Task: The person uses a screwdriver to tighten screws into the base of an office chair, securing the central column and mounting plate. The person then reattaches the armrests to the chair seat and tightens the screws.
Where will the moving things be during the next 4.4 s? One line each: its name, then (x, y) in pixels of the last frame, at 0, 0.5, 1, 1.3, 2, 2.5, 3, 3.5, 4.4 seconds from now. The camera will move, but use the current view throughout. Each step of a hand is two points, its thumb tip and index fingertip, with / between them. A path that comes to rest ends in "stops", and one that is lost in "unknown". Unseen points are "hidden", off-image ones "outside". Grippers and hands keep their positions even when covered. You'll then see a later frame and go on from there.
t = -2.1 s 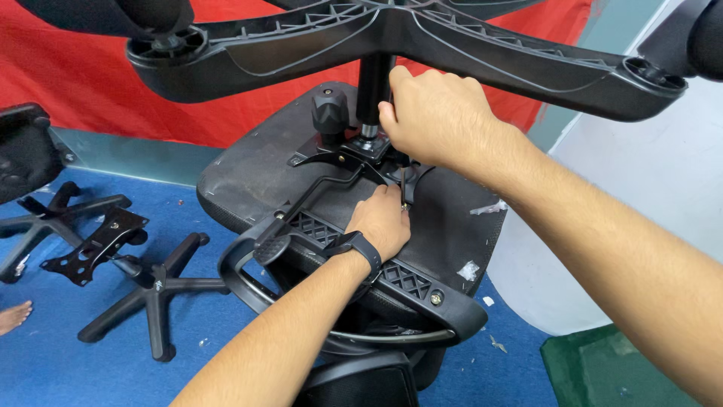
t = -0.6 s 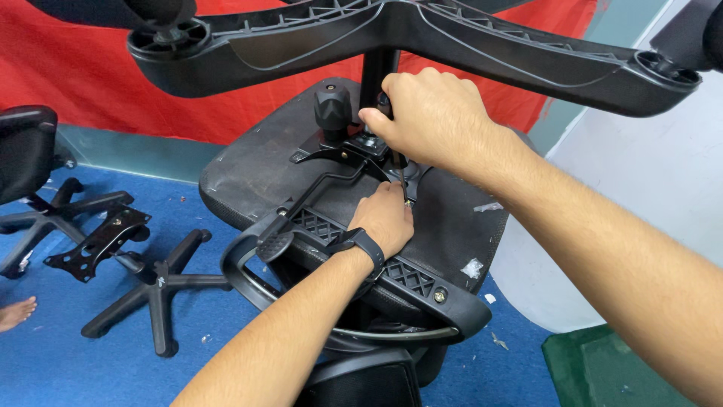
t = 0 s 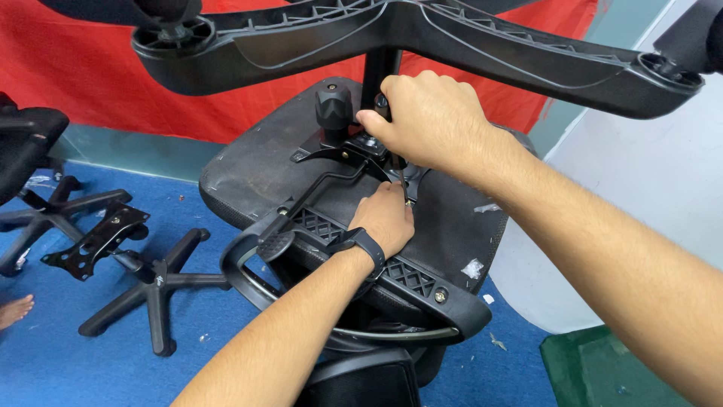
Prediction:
black-handled screwdriver: (396, 158) (396, 160) (395, 164) (395, 165) (409, 160) (407, 154) (411, 161) (413, 161) (415, 174)
right hand: (366, 117)/(400, 114) (363, 119)/(397, 115) (360, 122)/(397, 117) (360, 121)/(395, 118) (387, 105)/(399, 103) (379, 123)/(410, 111) (404, 108)/(418, 100) (410, 110)/(415, 98) (401, 124)/(416, 101)

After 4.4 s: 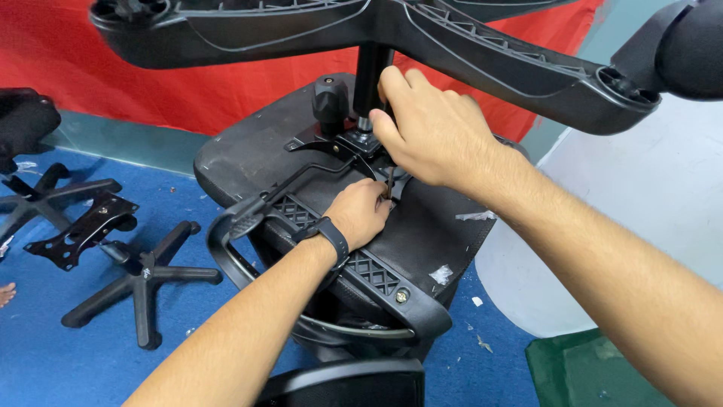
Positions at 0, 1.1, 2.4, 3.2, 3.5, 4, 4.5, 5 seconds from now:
black-handled screwdriver: (392, 170) (392, 173) (389, 160) (389, 164) (392, 162) (394, 161) (390, 156) (390, 152)
right hand: (379, 118)/(395, 95) (383, 112)/(405, 104) (366, 126)/(395, 110) (393, 118)/(392, 102) (378, 133)/(405, 125) (376, 142)/(405, 129) (380, 126)/(397, 116) (386, 117)/(402, 107)

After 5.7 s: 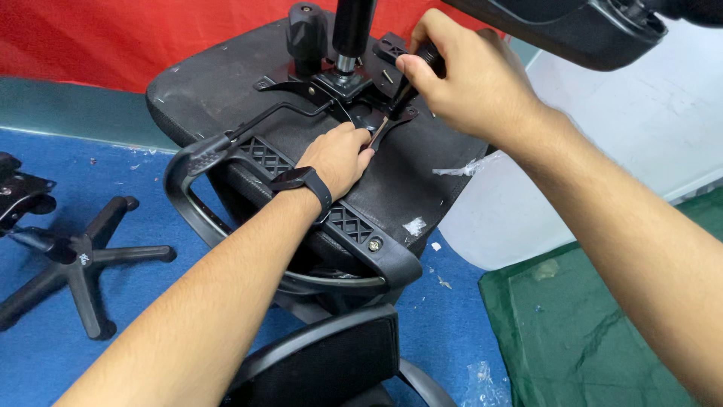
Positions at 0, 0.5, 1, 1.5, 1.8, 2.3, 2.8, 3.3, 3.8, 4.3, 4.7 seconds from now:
black-handled screwdriver: (401, 98) (391, 102) (377, 102) (364, 102) (367, 103) (381, 103) (385, 99) (392, 94) (399, 101) (403, 110) (422, 104)
left hand: (371, 152)/(367, 145) (367, 154)/(362, 149) (364, 154)/(362, 142) (363, 153)/(362, 145) (364, 155)/(363, 143) (367, 158)/(362, 151) (364, 162)/(359, 154) (367, 162)/(361, 155) (363, 164)/(360, 158) stops
right hand: (401, 62)/(417, 48) (404, 66)/(411, 46) (379, 65)/(387, 40) (352, 72)/(368, 48) (353, 73)/(369, 48) (388, 68)/(391, 51) (379, 50)/(384, 29) (382, 59)/(399, 35) (393, 65)/(413, 48) (394, 80)/(416, 68) (419, 64)/(428, 50)

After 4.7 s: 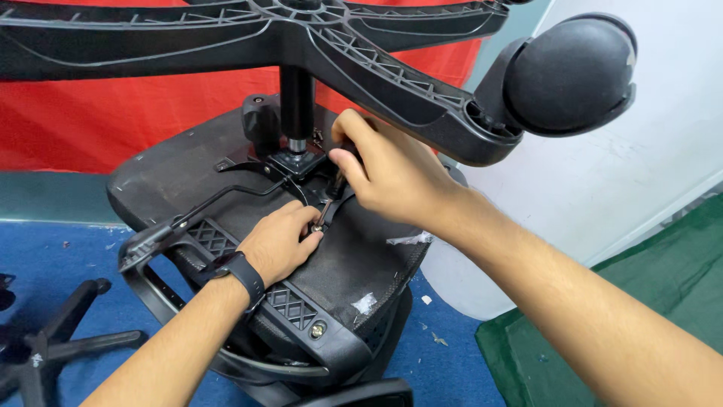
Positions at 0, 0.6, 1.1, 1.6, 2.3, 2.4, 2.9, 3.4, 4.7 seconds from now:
black-handled screwdriver: (338, 184) (346, 188) (329, 185) (319, 183) (308, 180) (310, 175) (322, 178) (320, 176) (312, 189)
left hand: (320, 235)/(316, 223) (305, 222)/(312, 219) (309, 226)/(312, 223) (317, 230)/(312, 223) stops
right hand: (326, 151)/(336, 136) (344, 158)/(371, 157) (331, 140)/(346, 139) (315, 146)/(322, 128) (282, 138)/(295, 116) (284, 146)/(307, 126) (301, 141)/(327, 134) (298, 142)/(331, 133) (279, 151)/(292, 136)

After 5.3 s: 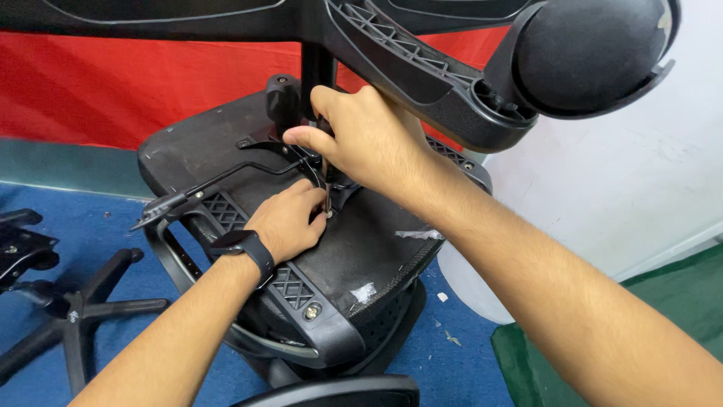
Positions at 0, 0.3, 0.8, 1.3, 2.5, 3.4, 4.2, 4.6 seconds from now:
black-handled screwdriver: (327, 167) (330, 175) (337, 174) (419, 173) hidden hidden (386, 178) (357, 154)
black office chair seat with wheeled base: (304, 184) (306, 182) (307, 184) (307, 184) (315, 190) (307, 192) (283, 200) (283, 200)
brass screw: (329, 214) (328, 214) (326, 213) (235, 199) stops
left hand: (323, 215)/(325, 203) (321, 216)/(321, 207) (327, 217)/(322, 208) (317, 211)/(322, 209) (333, 252)/(316, 209) (262, 234)/(263, 195) (293, 222)/(295, 211) (293, 228)/(293, 215)
right hand: (292, 135)/(330, 119) (317, 117)/(323, 107) (318, 121)/(337, 110) (446, 120)/(443, 118) (461, 191)/(476, 202) (419, 247)/(458, 241) (381, 196)/(378, 197) (354, 165)/(352, 142)

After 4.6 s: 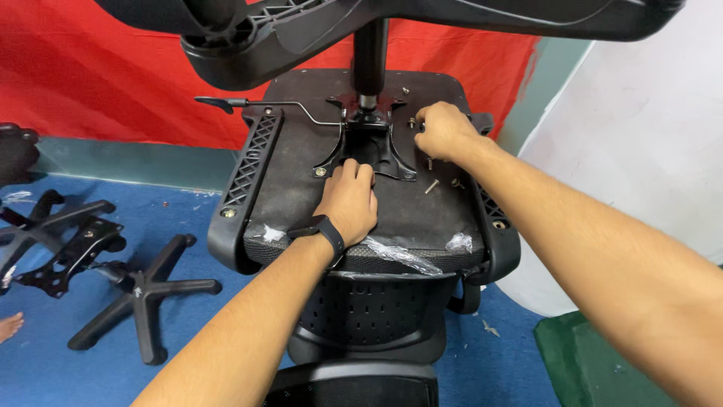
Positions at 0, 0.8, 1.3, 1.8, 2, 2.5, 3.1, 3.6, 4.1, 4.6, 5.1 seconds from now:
black-handled screwdriver: (421, 127) (411, 121) (423, 116) (473, 182) (476, 181) (460, 189) (455, 189) (453, 176) (443, 109) (427, 102) (423, 105)
brass screw: (411, 122) (414, 125) (416, 126) (412, 172) (423, 159) (415, 168) (412, 169) (410, 166) stops
left hand: (371, 194)/(370, 182) (373, 192)/(372, 179) (373, 191)/(372, 178) (377, 188)/(375, 179) (380, 190)/(380, 175) (385, 199)/(402, 168) (381, 201)/(398, 168) (380, 201)/(396, 168) (410, 172)/(402, 158) (407, 173)/(401, 162) (405, 172)/(401, 165)
right hand: (420, 136)/(415, 116) (415, 130)/(411, 122) (419, 134)/(422, 119) (419, 170)/(414, 157) (427, 158)/(425, 151) (422, 156)/(419, 154) (416, 162)/(416, 160) (417, 141)/(423, 141) (431, 66)/(436, 54) (420, 69)/(430, 51) (411, 75)/(423, 55)

